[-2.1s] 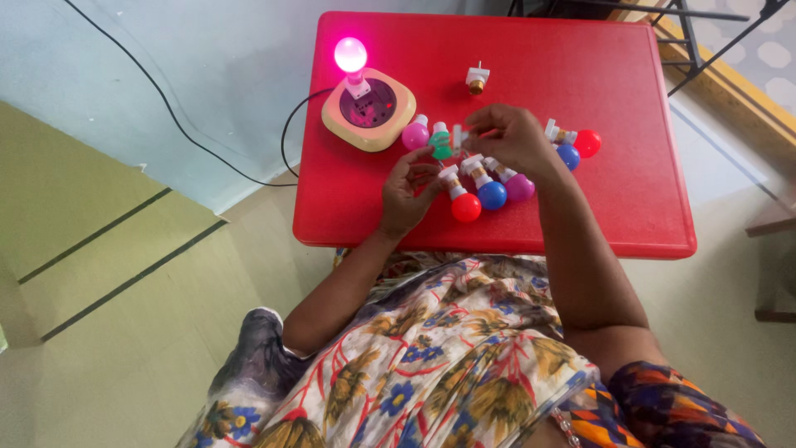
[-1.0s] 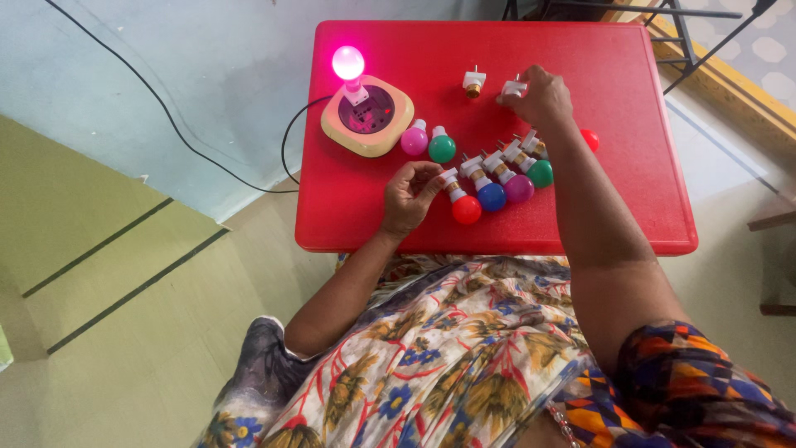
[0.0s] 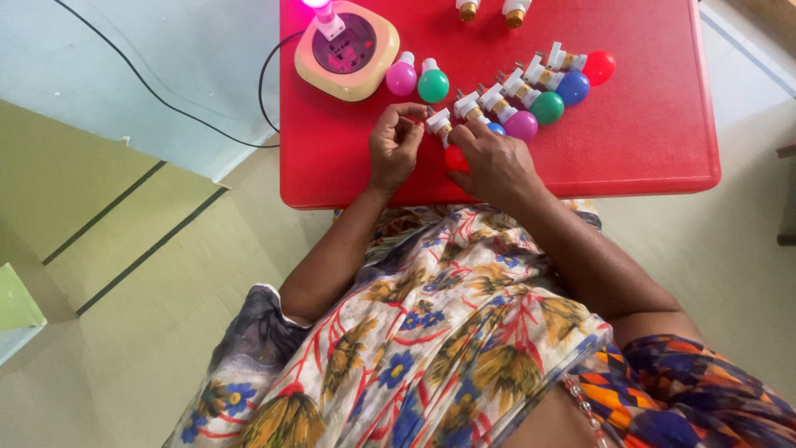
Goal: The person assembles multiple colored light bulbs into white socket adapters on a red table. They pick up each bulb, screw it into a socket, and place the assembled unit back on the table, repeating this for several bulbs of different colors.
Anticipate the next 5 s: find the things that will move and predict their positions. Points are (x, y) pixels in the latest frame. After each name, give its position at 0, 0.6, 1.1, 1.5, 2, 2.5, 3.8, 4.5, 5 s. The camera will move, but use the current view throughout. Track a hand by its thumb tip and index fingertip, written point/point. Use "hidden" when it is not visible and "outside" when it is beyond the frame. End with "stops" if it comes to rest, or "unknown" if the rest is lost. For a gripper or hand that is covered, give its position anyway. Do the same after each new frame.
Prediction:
red bulb: (456, 157) (485, 121) (480, 116) (479, 119) (517, 74) (467, 67) (457, 98) (447, 105) (455, 99)
white socket adapter: (440, 124) (441, 127) (438, 125) (437, 124) (414, 118) (417, 118) (414, 117) (377, 109) (377, 108)
left hand: (420, 124)/(421, 112) (439, 146)/(435, 111) (438, 142)/(434, 112) (438, 141)/(434, 112) (419, 128)/(416, 108) (415, 128)/(416, 110) (408, 125)/(414, 110) (365, 120)/(378, 105) (366, 118)/(378, 102)
right hand: (450, 177)/(455, 140) (483, 129)/(475, 98) (476, 117)/(469, 88) (472, 131)/(468, 94) (508, 81)/(510, 45) (461, 83)/(455, 52) (450, 119)/(451, 78) (430, 119)/(426, 75) (444, 112)/(443, 54)

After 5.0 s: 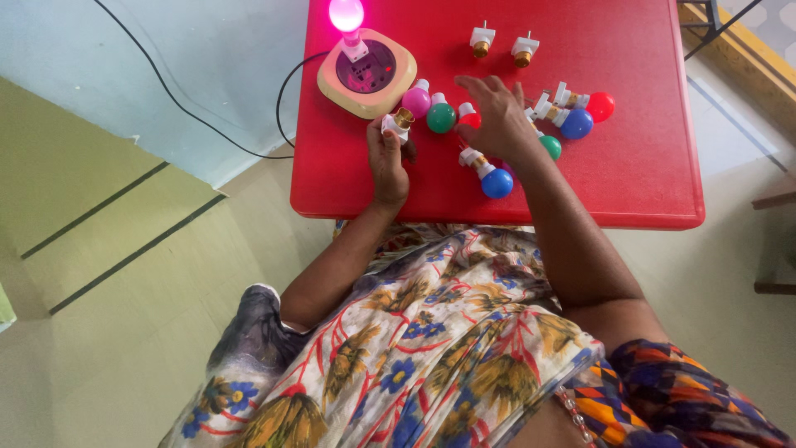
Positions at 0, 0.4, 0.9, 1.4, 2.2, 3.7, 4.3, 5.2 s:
white socket adapter: (397, 123) (397, 125) (400, 126) (408, 129) (436, 135) (560, 57) stops
blue bulb: (496, 182) (496, 182) (496, 182) (496, 182) (496, 182) (496, 182) (496, 182) (518, 169)
left hand: (385, 132)/(396, 118) (386, 131)/(398, 119) (388, 131)/(401, 120) (398, 133)/(409, 123) (433, 149)/(430, 128) (448, 147)/(444, 129) (446, 151)/(442, 133) (468, 175)/(472, 141)
right hand: (457, 133)/(461, 79) (469, 128)/(471, 98) (468, 130)/(470, 101) (543, 91)/(539, 68) (485, 202)/(484, 160) (558, 64)/(561, 48) (568, 122)/(572, 108) (513, 190)/(507, 155)

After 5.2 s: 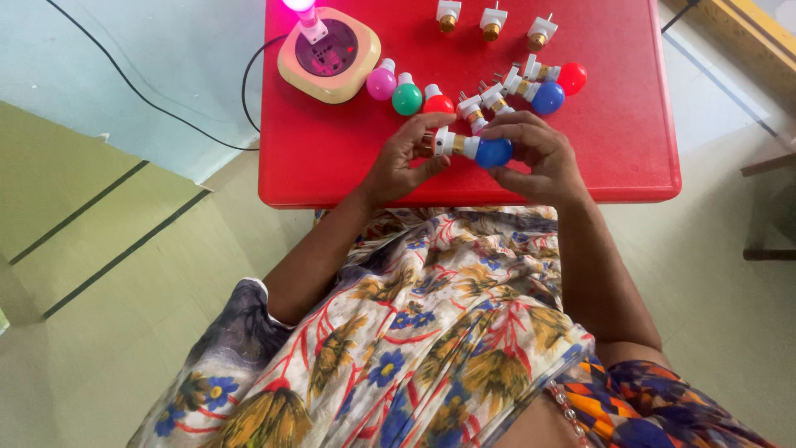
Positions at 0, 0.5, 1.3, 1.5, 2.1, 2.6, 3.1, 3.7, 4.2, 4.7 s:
blue bulb: (491, 151) (495, 134) (569, 90) (515, 104) (495, 109) (515, 104) (518, 104) (468, 129) (464, 125) (478, 116)
white socket adapter: (449, 143) (450, 135) (408, 112) (402, 115) (402, 120) (402, 122) (404, 123) (405, 124) (413, 129) (435, 143)
left hand: (448, 158)/(450, 122) (451, 150)/(453, 113) (412, 120)/(411, 97) (406, 122)/(402, 101) (403, 128)/(402, 108) (405, 129)/(403, 110) (404, 130)/(405, 112) (405, 131)/(407, 113) (419, 138)/(408, 111) (442, 161)/(434, 130)
right hand: (494, 172)/(487, 135) (491, 147)/(490, 113) (542, 109)/(570, 72) (498, 121)/(522, 81) (478, 124)/(496, 90) (494, 122)/(516, 84) (498, 122)/(522, 83) (466, 146)/(474, 113) (463, 146)/(473, 104) (439, 156)/(448, 126)

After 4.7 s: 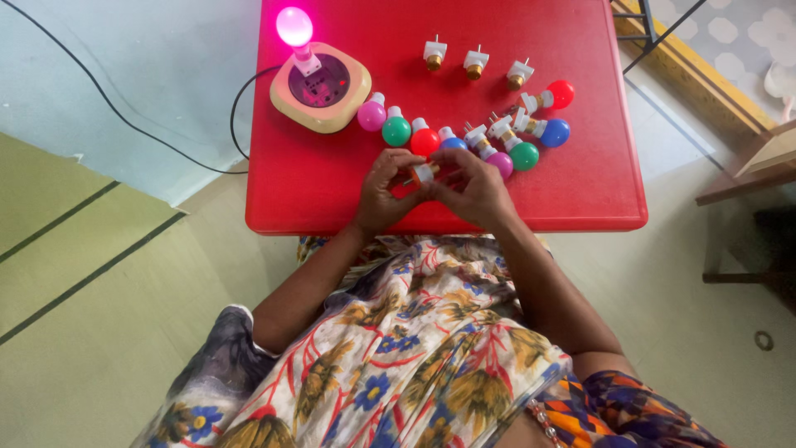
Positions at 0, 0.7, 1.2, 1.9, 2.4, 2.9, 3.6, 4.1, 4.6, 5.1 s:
white socket adapter: (424, 174) (444, 130) (409, 60) (401, 64) stops
green bulb: (524, 154) (524, 154) (524, 154) (524, 154) (524, 154) (524, 154) (524, 154) (524, 154) (562, 151) (562, 156)
white socket adapter: (502, 129) (502, 129) (502, 129) (502, 129) (502, 129) (502, 129) (502, 129) (502, 129) (544, 127) (540, 132)
red bulb with adapter: (551, 97) (551, 97) (551, 97) (563, 97) (567, 97) (569, 100) (563, 98) stops
left hand: (430, 190)/(422, 161) (430, 184)/(406, 145) (439, 174)/(432, 151) (436, 175)/(433, 161) (433, 172)/(431, 163) (430, 169)/(428, 160) (425, 170)/(423, 161) stops
right hand: (427, 185)/(435, 157) (443, 127)/(439, 114) (409, 73)/(413, 45) (532, 68)/(543, 47) (566, 90)/(574, 78) (572, 91)/(583, 78) (553, 142)/(567, 112) (555, 139)/(568, 113) (529, 168)/(528, 134) (530, 166)/(531, 134)

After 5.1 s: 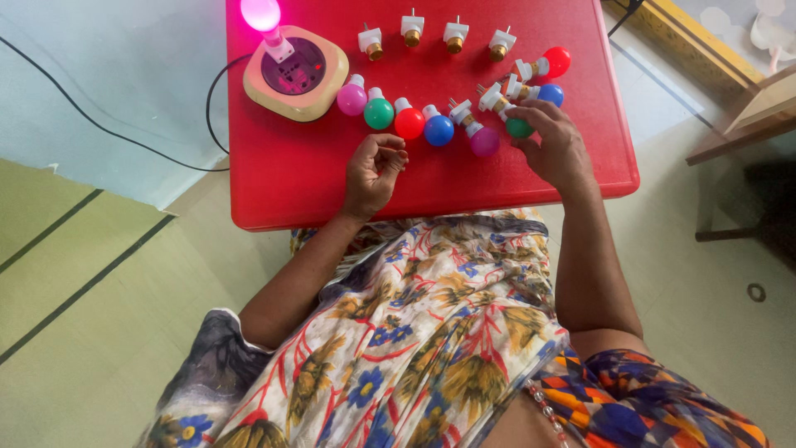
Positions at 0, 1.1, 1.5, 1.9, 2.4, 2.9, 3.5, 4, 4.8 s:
green bulb: (519, 124) (474, 160) (503, 140) (490, 136) (505, 127) (462, 135) stops
white socket adapter: (494, 100) (433, 164) (417, 153) (396, 151) (398, 152) (403, 155) (406, 155) (409, 154) (548, 51)
purple bulb with adapter: (478, 133) (478, 133) (478, 133) (468, 134) (496, 117) (515, 128) stops
left hand: (402, 154)/(400, 146) (434, 179)/(435, 145) (421, 167)/(419, 138) (403, 164)/(395, 137) (405, 164)/(397, 137) (410, 168)/(403, 141) (412, 169)/(406, 141) (415, 170)/(408, 140) (434, 189)/(420, 144)
right hand: (512, 142)/(511, 109) (462, 158)/(462, 149) (483, 142)/(489, 125) (470, 149)/(493, 114) (499, 140)/(507, 107) (458, 153)/(463, 116) (452, 164)/(459, 111) (457, 162)/(469, 109) (541, 63)/(554, 35)

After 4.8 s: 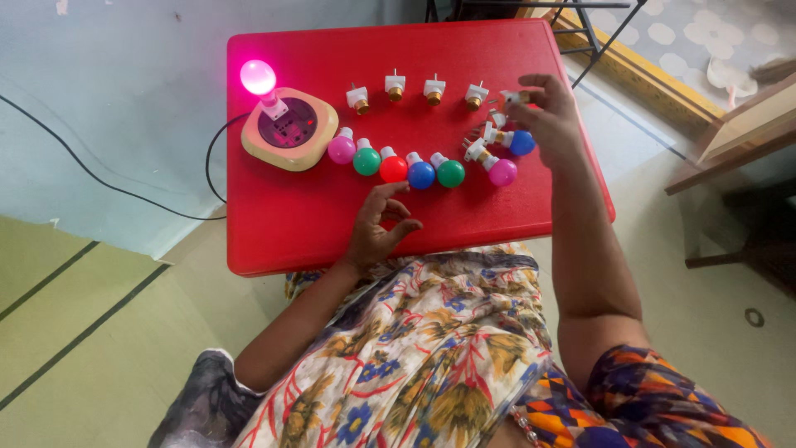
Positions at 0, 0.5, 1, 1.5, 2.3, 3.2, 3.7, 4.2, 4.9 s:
white socket adapter: (514, 101) (532, 79) (516, 74) (508, 92) stops
purple bulb with adapter: (495, 165) (495, 165) (495, 165) (495, 165) (500, 158) (458, 205) (458, 204) (459, 205) (447, 206)
left hand: (420, 226)/(405, 185) (419, 224)/(413, 197) (418, 224)/(413, 204) (416, 222)/(411, 203) (404, 214)/(401, 199) (434, 229)/(431, 189) (434, 227)/(432, 186) (435, 228)/(433, 188) (414, 222)/(415, 179)
right hand: (511, 109)/(521, 84) (527, 76)/(540, 63) (511, 83)/(516, 71) (532, 71)/(538, 63) (491, 169)/(502, 147) (467, 184)/(459, 190) (464, 187)/(461, 190) (469, 184)/(462, 189) (463, 188)/(451, 191)

